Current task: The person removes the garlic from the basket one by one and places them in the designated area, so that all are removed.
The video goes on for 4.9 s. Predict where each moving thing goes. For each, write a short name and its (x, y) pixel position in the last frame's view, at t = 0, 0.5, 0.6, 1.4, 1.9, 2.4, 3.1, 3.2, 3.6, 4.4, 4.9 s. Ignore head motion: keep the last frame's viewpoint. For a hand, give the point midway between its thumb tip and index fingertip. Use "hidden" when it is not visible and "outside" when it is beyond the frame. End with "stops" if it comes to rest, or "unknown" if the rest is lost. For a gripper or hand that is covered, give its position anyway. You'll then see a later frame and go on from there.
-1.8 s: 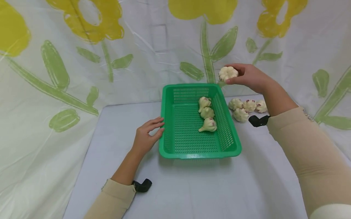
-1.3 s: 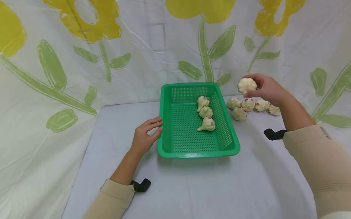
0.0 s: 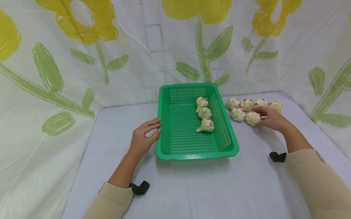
garlic bulb: (201, 103) (201, 103) (201, 103) (201, 103) (201, 103) (201, 103) (198, 104) (196, 104) (195, 106) stops
right hand: (251, 117) (251, 116) (251, 116) (245, 105) (216, 93) (191, 95) (194, 97) (194, 98) (191, 101) (190, 103) (190, 104)

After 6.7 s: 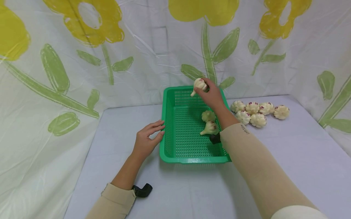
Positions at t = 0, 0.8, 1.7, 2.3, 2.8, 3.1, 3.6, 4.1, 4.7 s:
garlic bulb: (200, 85) (212, 75) (263, 95) (279, 112) (287, 119) (281, 121) (277, 121) (274, 120) (273, 120)
right hand: (195, 82) (210, 70) (261, 90) (277, 106) (283, 115) (280, 118) (278, 118) (274, 117) (274, 117)

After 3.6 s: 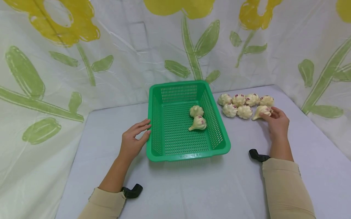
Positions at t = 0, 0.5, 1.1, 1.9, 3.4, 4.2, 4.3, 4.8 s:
garlic bulb: (263, 112) (260, 111) (259, 111) (257, 110) stops
garlic bulb: (196, 111) (196, 111) (196, 111) (196, 111) (196, 111) (196, 111) (196, 111) (187, 113)
right hand: (263, 109) (260, 109) (260, 109) (259, 109) (185, 93) (178, 106) (179, 107) (181, 114)

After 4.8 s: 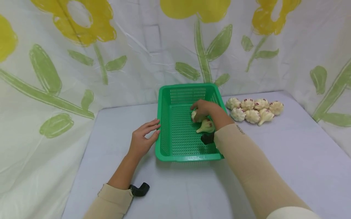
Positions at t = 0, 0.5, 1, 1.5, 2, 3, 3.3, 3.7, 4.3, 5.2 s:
garlic bulb: (196, 115) (194, 116) (191, 112) (187, 110) (185, 106) (187, 91) (195, 82) (210, 69) (270, 78) (292, 117)
right hand: (189, 115) (189, 118) (186, 114) (182, 110) (178, 105) (183, 88) (190, 79) (208, 65) (266, 74) (289, 112)

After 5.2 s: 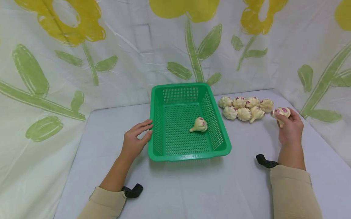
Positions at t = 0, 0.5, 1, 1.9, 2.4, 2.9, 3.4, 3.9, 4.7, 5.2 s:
garlic bulb: (281, 114) (277, 120) (276, 120) (273, 119) stops
right hand: (279, 109) (275, 116) (274, 118) (272, 119) (271, 118) (270, 118) (275, 113) (263, 101) (198, 114) (180, 118)

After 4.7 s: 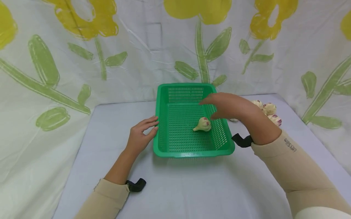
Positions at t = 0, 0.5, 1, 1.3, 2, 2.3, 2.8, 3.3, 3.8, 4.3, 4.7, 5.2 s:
garlic bulb: (203, 124) (203, 124) (203, 124) (205, 126) (195, 123) (193, 124) (190, 121) (185, 112) (185, 104) (187, 96) (192, 89) (223, 82)
right hand: (204, 113) (186, 117) (191, 119) (192, 122) (189, 122) (190, 123) (188, 120) (183, 112) (182, 102) (185, 96) (190, 88) (222, 81)

